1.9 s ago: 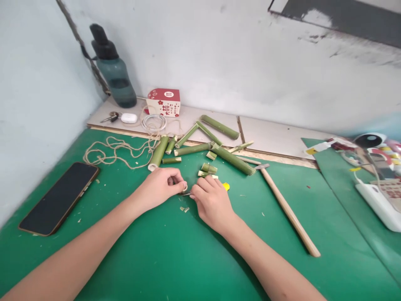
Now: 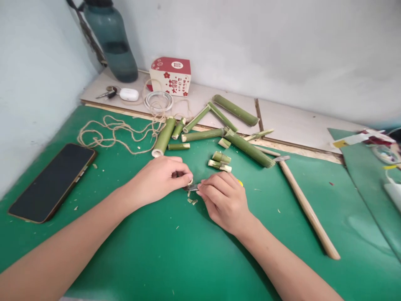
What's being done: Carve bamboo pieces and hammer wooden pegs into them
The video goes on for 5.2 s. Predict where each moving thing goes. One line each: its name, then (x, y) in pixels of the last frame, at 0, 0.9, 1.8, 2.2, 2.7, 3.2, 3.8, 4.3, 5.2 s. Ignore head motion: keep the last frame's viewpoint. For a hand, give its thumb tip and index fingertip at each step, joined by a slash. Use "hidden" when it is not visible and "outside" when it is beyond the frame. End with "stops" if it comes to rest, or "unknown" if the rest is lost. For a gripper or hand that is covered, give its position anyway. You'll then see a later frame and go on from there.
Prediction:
short carved bamboo tube: (189, 182) (187, 182) (185, 184) (186, 183) (182, 183) (185, 191) stops
yellow utility knife: (217, 186) (214, 184) (213, 182) (213, 184) (218, 183) (216, 182) (211, 177) stops
left hand: (192, 177)/(190, 183) (188, 176)/(185, 184) (190, 178)/(184, 184) (190, 179)/(184, 183) (187, 180)/(188, 181) (192, 188)/(187, 190) (193, 189)/(185, 189) (192, 187)/(184, 187) (191, 189)/(184, 191)

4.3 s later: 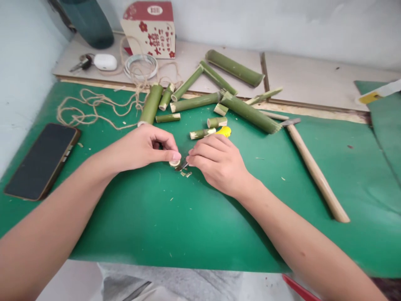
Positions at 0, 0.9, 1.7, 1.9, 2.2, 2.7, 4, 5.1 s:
yellow utility knife: (207, 148) (205, 148) (206, 151) (205, 150) (202, 152) (201, 149) (195, 153) (209, 153)
left hand: (183, 156)/(176, 159) (182, 159)/(176, 162) (177, 162)/(179, 158) (177, 161)/(179, 159) (174, 161)/(179, 160) (175, 158)/(177, 158) (174, 157)/(175, 156) (176, 155)/(175, 155)
right hand: (192, 159)/(189, 164) (189, 156)/(189, 161) (190, 162)/(187, 161) (188, 160)/(185, 161) (184, 166)/(183, 165) (185, 160)/(179, 164) (187, 157)/(181, 166) (196, 159)/(188, 165)

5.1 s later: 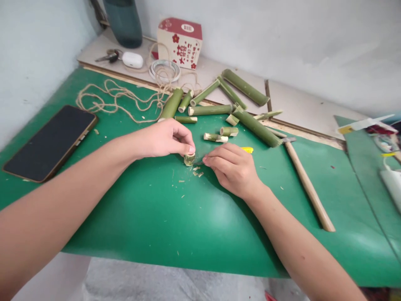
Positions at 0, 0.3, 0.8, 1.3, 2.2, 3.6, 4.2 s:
right hand: (211, 160)/(204, 164) (209, 162)/(203, 167) (207, 162)/(201, 167) (207, 159)/(200, 166) (204, 158)/(200, 167) (202, 157)/(198, 164) (209, 155)/(204, 164)

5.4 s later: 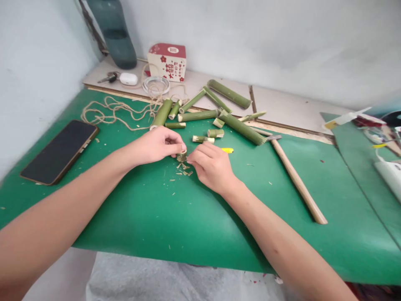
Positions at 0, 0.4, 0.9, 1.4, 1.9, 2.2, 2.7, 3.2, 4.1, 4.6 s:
short carved bamboo tube: (182, 156) (183, 157) (182, 155) (182, 153) (182, 154) (183, 152) (182, 153) (178, 149) (176, 138) (176, 140)
yellow utility knife: (210, 155) (209, 154) (209, 153) (210, 152) (209, 152) (207, 150) (206, 152) (217, 151) (215, 155) (222, 154)
left hand: (187, 150)/(183, 154) (187, 152)/(182, 156) (187, 151)/(183, 153) (186, 147)/(183, 150) (187, 150)/(182, 152) (186, 147)/(181, 150) (185, 149)/(181, 152) (183, 141)/(178, 146) (178, 130)/(177, 135) (178, 131)/(178, 135)
right hand: (193, 155)/(189, 163) (193, 155)/(189, 163) (192, 155)/(189, 162) (194, 151)/(190, 160) (192, 153)/(189, 161) (194, 151)/(192, 161) (192, 152)/(189, 161) (203, 150)/(201, 158) (198, 154)/(196, 159) (203, 151)/(201, 153)

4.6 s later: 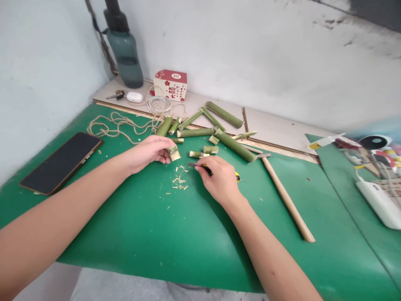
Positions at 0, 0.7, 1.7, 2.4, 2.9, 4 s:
short carved bamboo tube: (174, 153) (179, 148) (198, 186) (188, 149) stops
yellow utility knife: (216, 171) (257, 174) stops
thin bamboo piece with whittled ends: (199, 155) (199, 155) (213, 154) (192, 163) (180, 170) (151, 194)
left hand: (176, 147)/(176, 150) (176, 138)/(180, 144) (193, 186)/(192, 181) (44, 202)/(57, 170) outside outside
right hand: (199, 165)/(196, 167) (219, 156)/(212, 146) (213, 156)/(209, 150) (195, 165)/(190, 162) (179, 172)/(183, 161) (160, 191)/(153, 187)

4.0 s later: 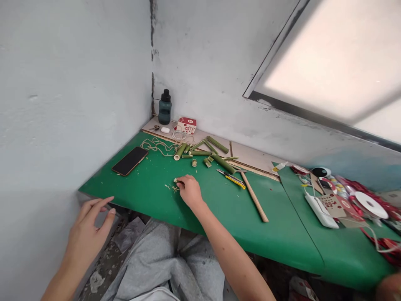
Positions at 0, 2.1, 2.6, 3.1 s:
thin bamboo piece with whittled ends: (178, 181) (220, 175) stops
right hand: (181, 182)/(176, 180) (129, 218)/(127, 209) unknown

